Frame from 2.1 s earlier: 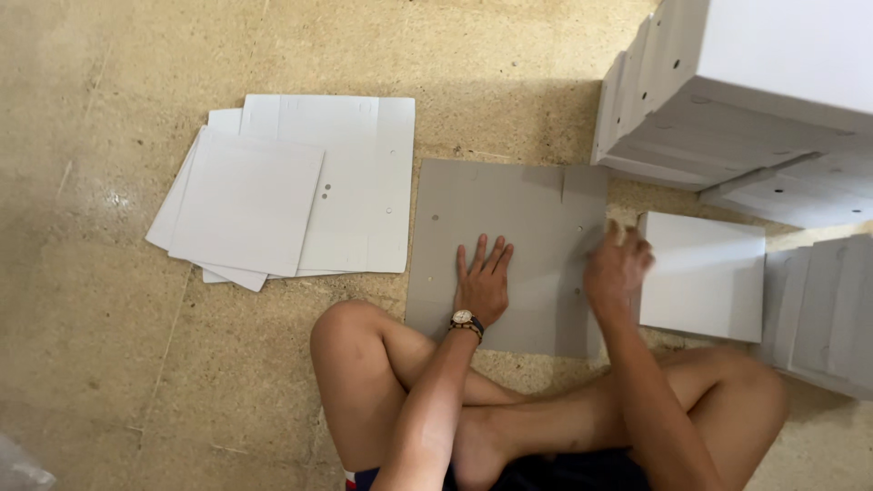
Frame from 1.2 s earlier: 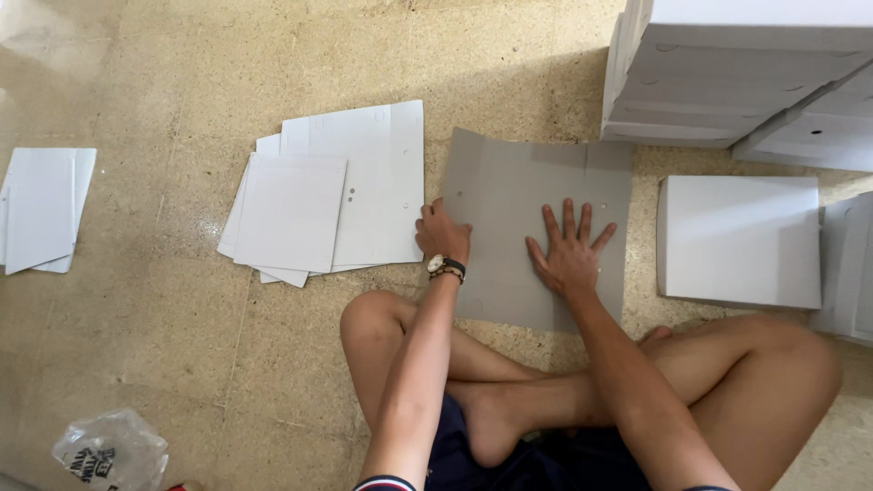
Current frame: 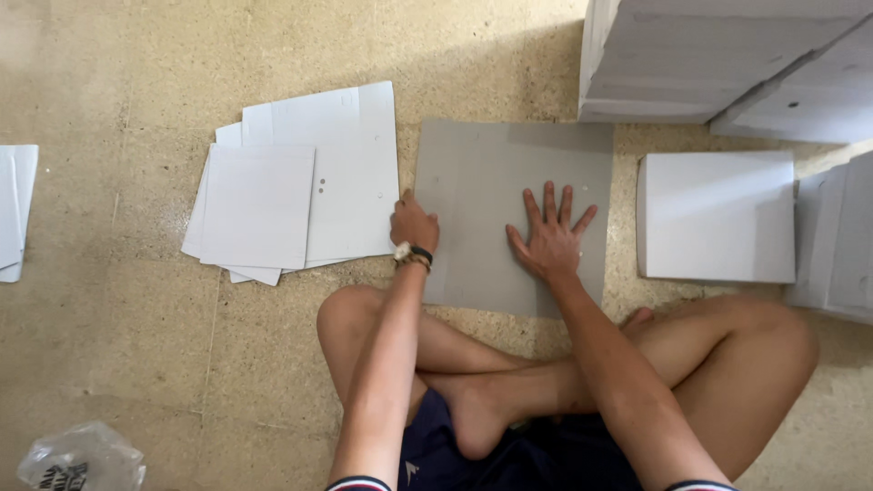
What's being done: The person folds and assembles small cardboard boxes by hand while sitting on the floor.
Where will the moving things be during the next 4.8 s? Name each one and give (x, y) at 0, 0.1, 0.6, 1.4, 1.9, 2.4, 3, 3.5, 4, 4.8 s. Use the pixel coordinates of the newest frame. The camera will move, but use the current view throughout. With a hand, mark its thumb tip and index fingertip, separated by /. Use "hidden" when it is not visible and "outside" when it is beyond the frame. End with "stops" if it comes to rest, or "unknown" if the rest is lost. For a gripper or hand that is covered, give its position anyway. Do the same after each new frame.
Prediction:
grey and white cardboard box blank: (511, 218) (512, 218) (516, 203) (493, 193) (468, 213) (461, 215) (458, 214) (464, 215) (465, 214) (485, 215)
left hand: (433, 218)/(409, 194) (439, 227)/(420, 182) (510, 262)/(488, 216) (474, 244)/(492, 196) (504, 242)/(486, 200) (504, 239)/(483, 199) (440, 225)/(442, 196) (445, 226)/(445, 200) (435, 225)/(363, 209) (486, 214)/(452, 190)
right hand: (510, 229)/(526, 192) (510, 227)/(528, 192) (523, 224)/(546, 198) (567, 226)/(607, 207) (527, 239)/(569, 225) (521, 237)/(541, 198) (459, 221)/(491, 192) (536, 242)/(557, 183) (469, 251)/(481, 214) (489, 251)/(496, 212)

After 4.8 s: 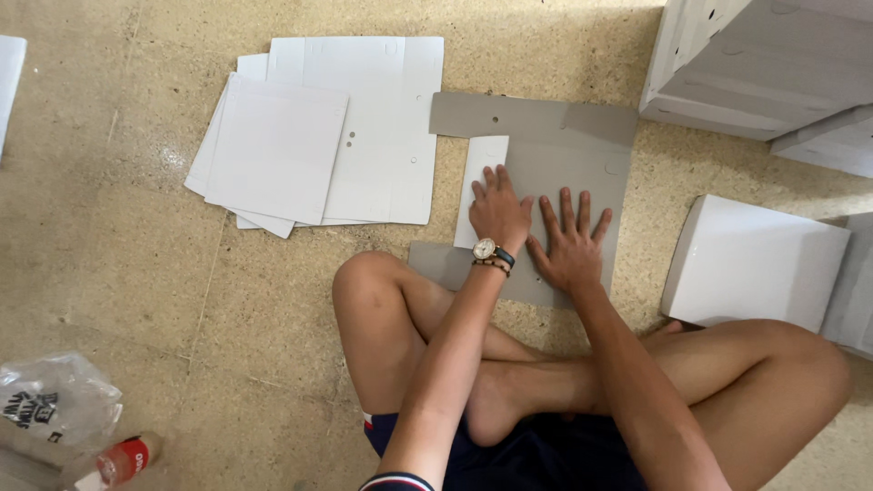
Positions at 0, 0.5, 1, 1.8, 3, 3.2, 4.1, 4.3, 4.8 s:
grey and white cardboard box blank: (529, 199) (530, 198) (527, 200) (530, 192) (526, 185) (523, 187) (513, 186) stops
left hand: (531, 199)/(499, 167) (511, 206)/(503, 165) (452, 217)/(401, 199) (447, 243)/(406, 227) (492, 258)/(481, 208) (528, 277)/(504, 220) (523, 275)/(498, 217) (512, 271)/(498, 216) (495, 276)/(478, 213)
right hand: (527, 239)/(540, 199) (526, 237)/(541, 197) (525, 239)/(542, 201) (527, 230)/(549, 194) (529, 226)/(549, 188) (600, 208)/(611, 188) (511, 277)/(558, 255) (489, 271)/(529, 259) (556, 289)/(597, 269)

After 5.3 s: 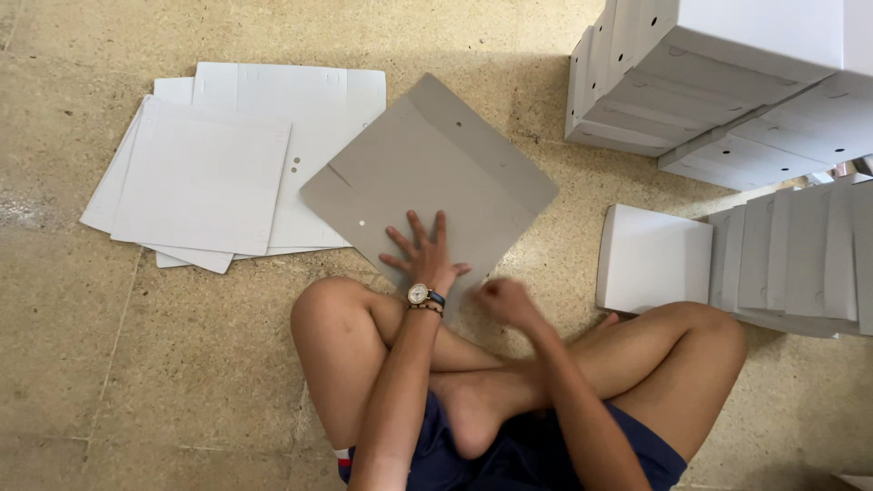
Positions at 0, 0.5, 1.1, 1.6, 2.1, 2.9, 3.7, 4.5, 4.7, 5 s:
grey and white cardboard box blank: (430, 194) (450, 190) (447, 188) (451, 189) (458, 190) (453, 192) (451, 193) (478, 200) (484, 209) (494, 221)
left hand: (469, 269)/(439, 215) (425, 234)/(437, 204) (467, 248)/(435, 207) (469, 251)/(437, 207) (472, 250)/(438, 206) (471, 249)/(437, 203) (466, 252)/(436, 205) (429, 203)/(385, 158) (410, 206)/(397, 177) (418, 229)/(413, 200)
right hand: (474, 296)/(479, 305) (513, 309)/(512, 244) (498, 303)/(495, 291) (520, 270)/(507, 247) (479, 296)/(492, 252) (524, 227)/(530, 223) (554, 188)/(561, 174) (574, 164)/(583, 159) (555, 175)/(596, 160) (558, 166)/(593, 157)

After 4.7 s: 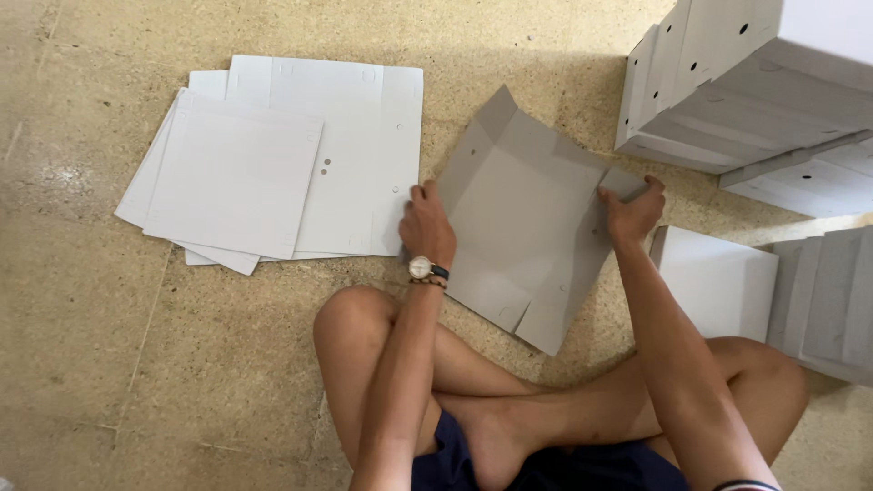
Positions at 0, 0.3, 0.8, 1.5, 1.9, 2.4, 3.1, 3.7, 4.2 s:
grey and white cardboard box blank: (521, 225) (531, 239) (540, 240) (531, 240) (515, 221) (491, 210) (486, 231) (532, 186) (490, 210)
left hand: (441, 218)/(430, 188) (449, 244)/(446, 213) (458, 251)/(456, 223) (453, 237)/(466, 202) (564, 248)/(527, 199) (591, 261)/(553, 228) (596, 303)/(588, 286) (574, 239)/(543, 203) (529, 250)/(531, 240)
right hand: (602, 192)/(649, 178) (607, 183)/(647, 176) (606, 250)/(644, 231) (616, 233)/(642, 210) (626, 247)/(635, 243) (602, 304)/(592, 292) (561, 245)/(550, 193) (612, 224)/(618, 174) (560, 299)/(549, 271)

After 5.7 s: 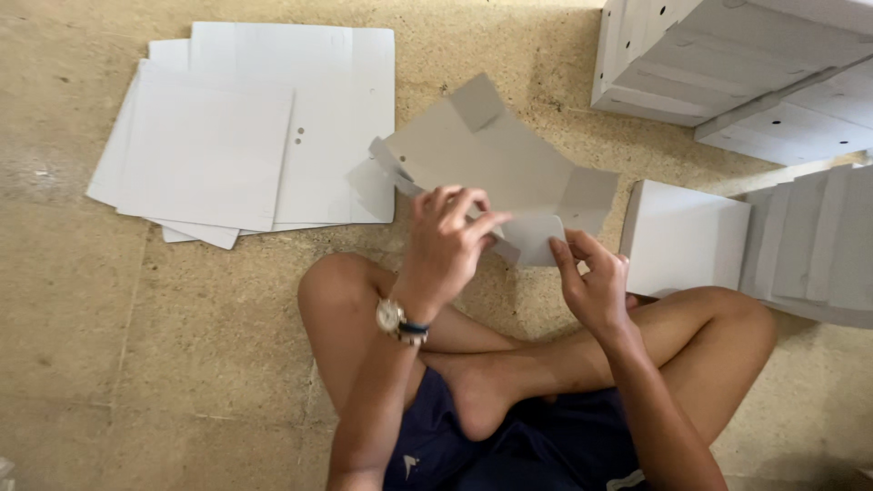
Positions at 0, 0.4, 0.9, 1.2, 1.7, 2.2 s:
grey and white cardboard box blank: (494, 170) (497, 183) (515, 175) stops
left hand: (494, 236)/(502, 220) (481, 264)/(468, 261) (470, 258)/(461, 244) (478, 257)/(467, 245) stops
right hand: (551, 240)/(551, 239) (501, 263)/(501, 258) (486, 250)/(488, 247) (498, 260)/(500, 240) (495, 254)/(493, 245) (489, 255)/(487, 247)

